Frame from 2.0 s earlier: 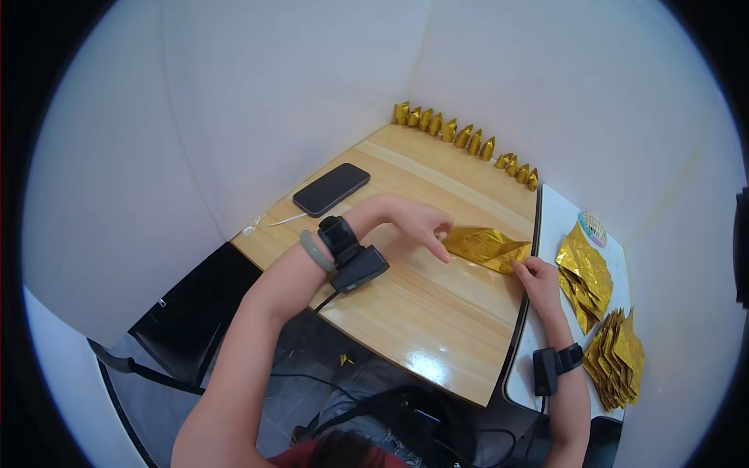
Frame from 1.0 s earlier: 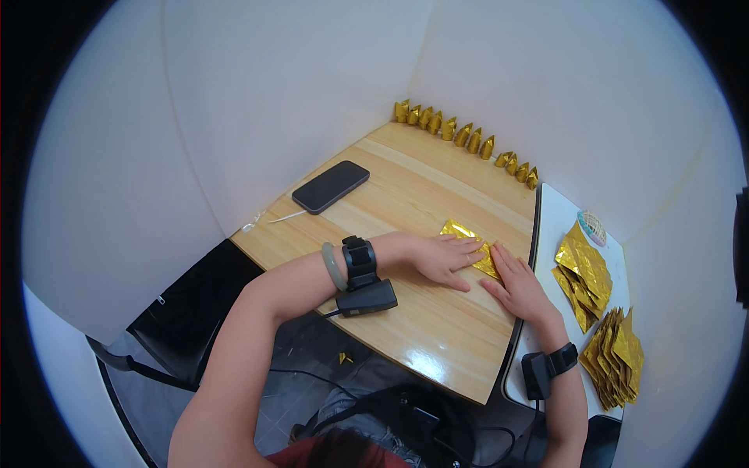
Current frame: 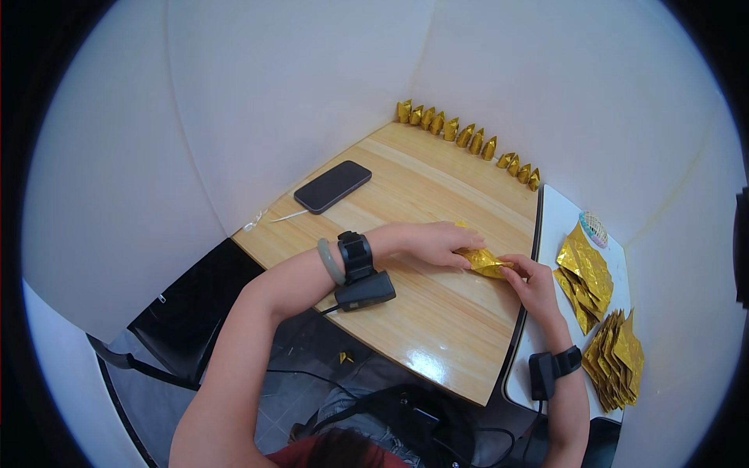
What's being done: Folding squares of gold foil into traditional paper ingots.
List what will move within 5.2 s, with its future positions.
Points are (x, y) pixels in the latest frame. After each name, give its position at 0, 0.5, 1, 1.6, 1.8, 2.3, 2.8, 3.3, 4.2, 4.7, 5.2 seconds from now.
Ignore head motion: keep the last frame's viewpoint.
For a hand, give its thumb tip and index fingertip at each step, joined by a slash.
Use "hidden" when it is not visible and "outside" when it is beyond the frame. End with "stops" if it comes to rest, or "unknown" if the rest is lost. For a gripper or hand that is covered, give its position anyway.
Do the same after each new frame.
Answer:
gold foil sheet folded into an ingot: (482, 259) (484, 242) (486, 252) (472, 260) (472, 265) (476, 268) (478, 271) (482, 274) (477, 272) (492, 262) (478, 263)
left hand: (466, 274)/(483, 252) (466, 299)/(487, 266) (461, 269)/(469, 243) (459, 259)/(471, 238) (460, 261)/(471, 241) (474, 276)/(480, 245) (473, 283)/(476, 241) (465, 284)/(475, 246) (463, 280)/(485, 248) (468, 259)/(484, 251) (469, 284)/(475, 244)
right hand: (504, 272)/(504, 259) (497, 277)/(502, 244) (475, 297)/(479, 261) (509, 277)/(501, 262) (511, 278)/(507, 269) (481, 282)/(489, 249) (485, 282)/(491, 252) (498, 283)/(504, 271) (501, 270)/(504, 263) (516, 271)/(513, 262) (477, 294)/(494, 255)

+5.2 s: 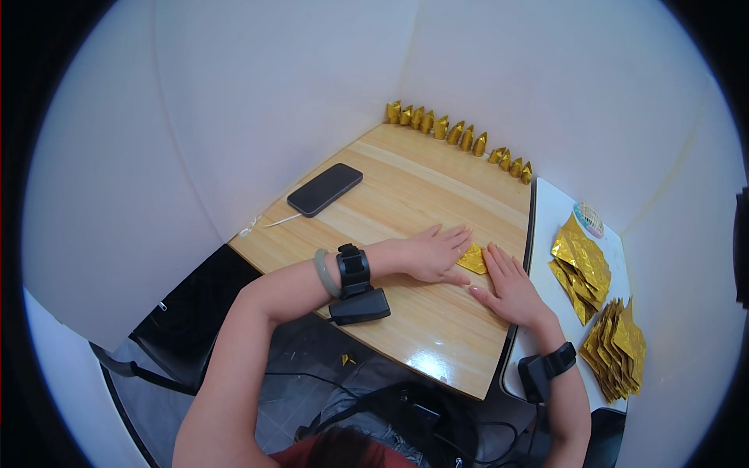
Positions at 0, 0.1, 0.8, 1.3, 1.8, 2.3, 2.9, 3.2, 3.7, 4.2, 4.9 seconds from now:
right hand: (473, 290)/(488, 250) (469, 293)/(487, 250) (483, 283)/(514, 249) (481, 282)/(482, 261) (484, 283)/(483, 257) (492, 268)/(488, 256) (493, 260)/(490, 250) (488, 268)/(490, 248) (468, 299)/(482, 252) (481, 293)/(501, 253) (497, 269)/(501, 255)

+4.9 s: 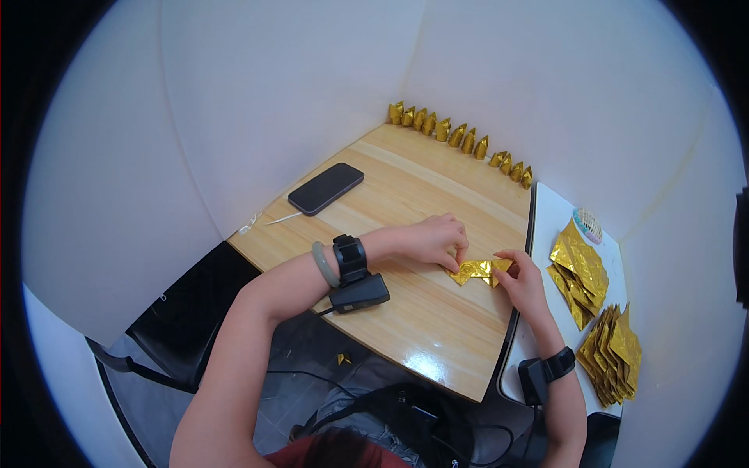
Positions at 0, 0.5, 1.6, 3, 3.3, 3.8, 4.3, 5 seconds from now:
left hand: (453, 273)/(455, 264) (457, 273)/(472, 266) (457, 271)/(475, 264) (478, 263)/(493, 250) (474, 247)/(479, 239) (466, 248)/(469, 248) (460, 267)/(473, 260) (460, 270)/(471, 265)
right hand: (495, 272)/(499, 258) (497, 272)/(500, 254) (488, 277)/(491, 260) (478, 272)/(485, 244) (493, 264)/(497, 242) (493, 271)/(487, 261) (491, 279)/(484, 266) (503, 265)/(509, 248)

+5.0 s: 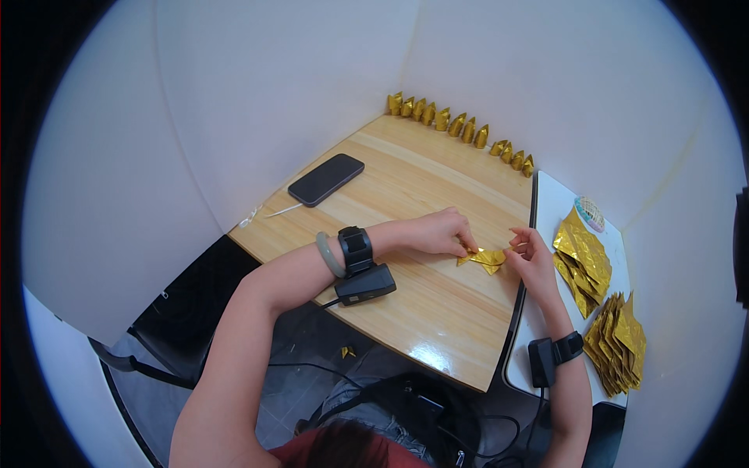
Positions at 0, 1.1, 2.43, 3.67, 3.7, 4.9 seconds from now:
gold foil sheet folded into an ingot: (483, 259) (475, 252) (473, 258) (477, 256) (477, 255) (494, 243)
left hand: (462, 259)/(474, 254) (465, 265)/(474, 249) (466, 257)/(479, 253) (467, 254)/(471, 244) (469, 254)/(472, 244) (487, 235)/(489, 230)
right hand: (506, 253)/(512, 236) (495, 263)/(492, 256) (490, 259)/(492, 250) (483, 267)/(491, 250) (483, 266)/(491, 248) (522, 229)/(493, 233)

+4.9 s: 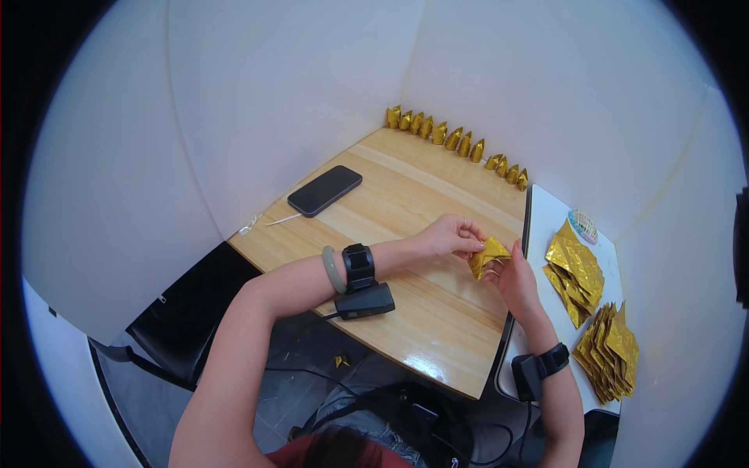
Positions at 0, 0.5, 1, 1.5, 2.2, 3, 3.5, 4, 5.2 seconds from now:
gold foil sheet folded into an ingot: (488, 255) (492, 251) (496, 248) (483, 269) (466, 272) (465, 267) (482, 248) (492, 244) (501, 142)
left hand: (482, 248)/(484, 243) (485, 239)/(489, 241) (482, 233)/(481, 230) (479, 260)/(488, 251) (468, 263)/(472, 254) (472, 257)/(477, 247) (472, 257)/(468, 246) (468, 206)/(468, 210) (493, 137)/(492, 134)
right hand: (516, 241)/(487, 245) (509, 246)/(490, 243) (513, 243)/(497, 244) (488, 262)/(478, 263) (470, 284)/(476, 272) (476, 277)/(482, 271) (491, 252)/(489, 245) (482, 263)/(480, 258) (463, 296)/(460, 296)

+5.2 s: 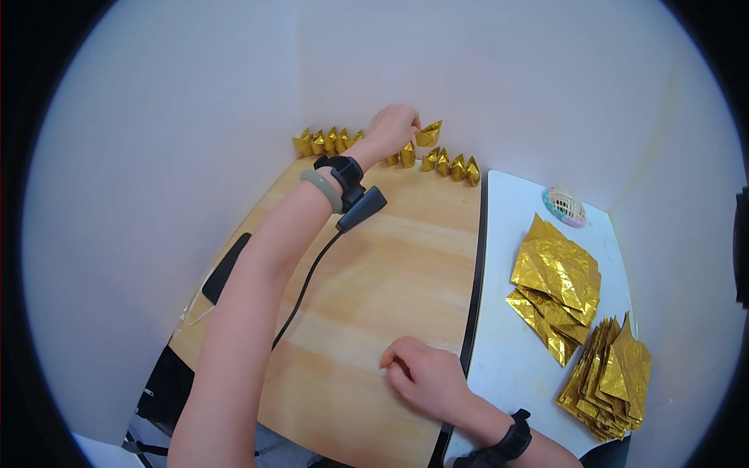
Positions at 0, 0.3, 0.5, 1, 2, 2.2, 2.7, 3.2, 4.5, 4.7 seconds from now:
gold foil sheet folded into an ingot: (428, 135) (431, 146) (431, 154) stops
left hand: (418, 130)/(416, 128) (422, 145)/(420, 143) (422, 150)/(421, 148) (422, 153)/(418, 150) (422, 146)/(422, 146) (420, 145)/(421, 145) (432, 147)/(423, 141) (545, 436)/(532, 415) outside (433, 360)/(431, 332)
right hand: (396, 365)/(395, 364) (395, 366)/(392, 363) (394, 367)/(394, 366) (392, 371)/(393, 367) (392, 372)/(393, 367) (392, 372)/(393, 367) (393, 369)/(392, 365) (397, 367)/(393, 365) (530, 277)/(553, 266) (533, 274)/(547, 272)

